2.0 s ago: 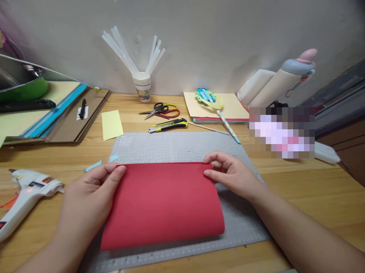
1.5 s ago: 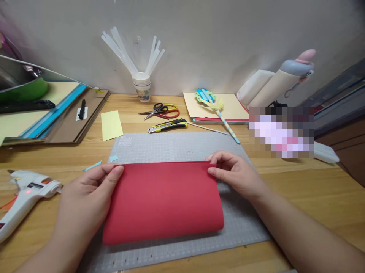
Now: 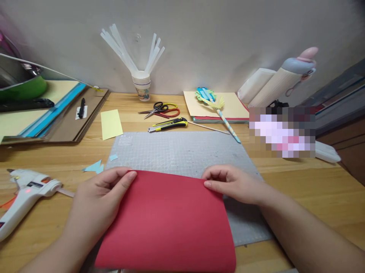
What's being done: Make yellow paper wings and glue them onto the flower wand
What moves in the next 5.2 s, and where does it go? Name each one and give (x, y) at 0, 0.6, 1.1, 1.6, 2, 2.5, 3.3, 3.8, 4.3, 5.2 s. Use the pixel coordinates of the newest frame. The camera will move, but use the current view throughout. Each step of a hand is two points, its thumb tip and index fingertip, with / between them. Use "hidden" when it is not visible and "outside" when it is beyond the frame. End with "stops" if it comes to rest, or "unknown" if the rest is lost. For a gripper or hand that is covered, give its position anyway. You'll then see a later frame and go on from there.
red paper sheet: (168, 221) (181, 237) (182, 237) (181, 234) (181, 235) (183, 236) (182, 240) stops
left hand: (136, 173)/(134, 176) (154, 183)/(154, 188) (154, 181)/(154, 187) (152, 178)/(151, 186) (152, 180)/(151, 187) (154, 181)/(152, 188) (154, 183)/(153, 188) (152, 180)/(151, 186) (155, 183)/(154, 191) (155, 182)/(152, 192)
right hand: (204, 182)/(202, 188) (191, 200)/(200, 205) (191, 196)/(191, 200) (192, 196)/(191, 189) (192, 196)/(194, 190) (193, 193)/(197, 195) (193, 193)/(191, 194) (197, 196)/(188, 186) (193, 194)/(195, 204) (193, 192)/(190, 202)

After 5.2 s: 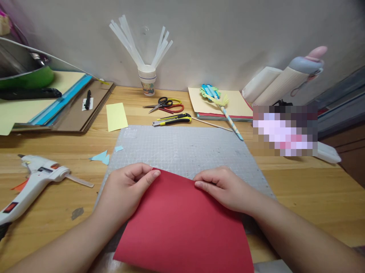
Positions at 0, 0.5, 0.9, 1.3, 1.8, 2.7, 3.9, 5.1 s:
red paper sheet: (184, 224) (184, 225) (189, 179) (190, 183) (188, 182) (188, 183) (203, 207) (194, 161)
left hand: (160, 171)/(157, 181) (161, 171)/(157, 184) (139, 156)/(144, 147) (186, 220)/(193, 186) (164, 271)/(180, 214) (157, 226)/(173, 201) (186, 187)/(183, 191) (149, 166)/(150, 170)
right hand: (196, 183)/(192, 192) (197, 185)/(197, 195) (204, 157)/(210, 168) (203, 159)/(207, 168) (203, 159)/(209, 168) (203, 159)/(207, 169) (210, 165)/(203, 172) (228, 153)/(217, 151)

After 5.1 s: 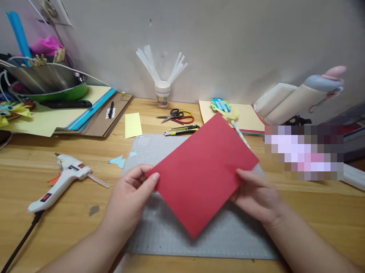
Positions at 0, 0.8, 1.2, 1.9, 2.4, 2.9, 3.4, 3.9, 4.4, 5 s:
red paper sheet: (202, 173) (191, 218) (190, 220) (189, 228) (190, 229) (190, 230) (183, 213) (183, 202) (184, 199) (182, 197)
left hand: (162, 173)/(161, 177) (163, 178)/(163, 185) (164, 178)/(163, 186) (165, 185)/(162, 191) (166, 181)/(173, 187) (166, 182)/(163, 191) (151, 173)/(148, 174) (140, 166)/(138, 167) (138, 164)/(135, 165) (137, 164)/(134, 166)
right hand: (237, 168)/(225, 165) (221, 185)/(217, 184) (218, 196)/(212, 197) (219, 213)/(209, 214) (220, 207)/(219, 219) (220, 205)/(215, 213) (225, 192)/(214, 180) (228, 173)/(224, 177) (236, 172)/(241, 168) (234, 172)/(236, 166)

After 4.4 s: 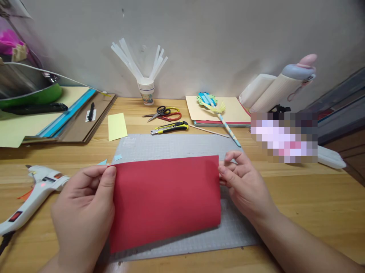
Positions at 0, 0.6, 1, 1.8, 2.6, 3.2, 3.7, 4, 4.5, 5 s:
red paper sheet: (167, 200) (165, 199) (167, 205) (157, 187) (167, 200) (166, 198) stops
left hand: (115, 169)/(114, 170) (113, 169)/(112, 171) (119, 171)/(119, 173) (98, 166)/(95, 167) (117, 172)/(116, 174) (115, 171)/(113, 173) (116, 171)/(114, 173) (114, 171)/(112, 172) stops
right hand: (219, 166)/(225, 161) (218, 166)/(220, 160) (210, 174)/(208, 164) (210, 174)/(215, 174) (221, 165)/(227, 162) (219, 166)/(225, 162) (219, 165)/(222, 166) (220, 165)/(225, 162) (219, 166)/(225, 164) (218, 167)/(220, 164)

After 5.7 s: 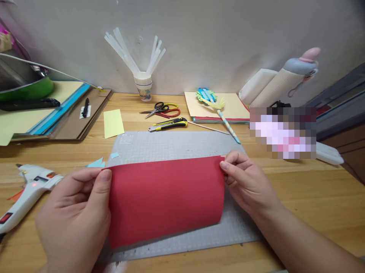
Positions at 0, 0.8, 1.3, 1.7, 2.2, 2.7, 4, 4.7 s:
red paper sheet: (167, 199) (168, 200) (167, 200) (170, 202) (190, 217) (186, 201) (185, 204) (178, 184)
left hand: (111, 172)/(108, 173) (110, 171)/(108, 173) (113, 173)/(111, 173) (116, 173)/(115, 173) (153, 187)/(155, 175) (163, 160)/(166, 168) (158, 162)/(159, 172) (153, 165)/(148, 176)
right hand: (220, 162)/(227, 167) (223, 163)/(234, 163) (207, 177)/(200, 168) (208, 175)/(201, 169) (207, 171)/(201, 171) (263, 133)/(213, 139) (199, 168)/(189, 162) (195, 175)/(193, 147)

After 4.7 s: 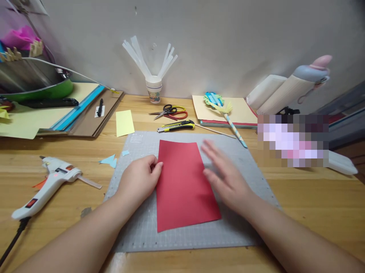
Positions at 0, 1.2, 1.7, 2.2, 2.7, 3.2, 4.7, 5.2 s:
left hand: (162, 163)/(156, 174) (180, 186)/(194, 176) (180, 186)/(193, 175) (179, 187)/(194, 175) (178, 186)/(193, 175) (177, 186)/(193, 175) (177, 185)/(193, 175) (178, 184)/(188, 171)
right hand: (203, 175)/(201, 148) (209, 190)/(200, 175) (200, 177)/(199, 162) (196, 158)/(195, 150) (207, 151)/(197, 145) (205, 152)/(197, 147) (248, 253)/(221, 225) (220, 208)/(210, 193)

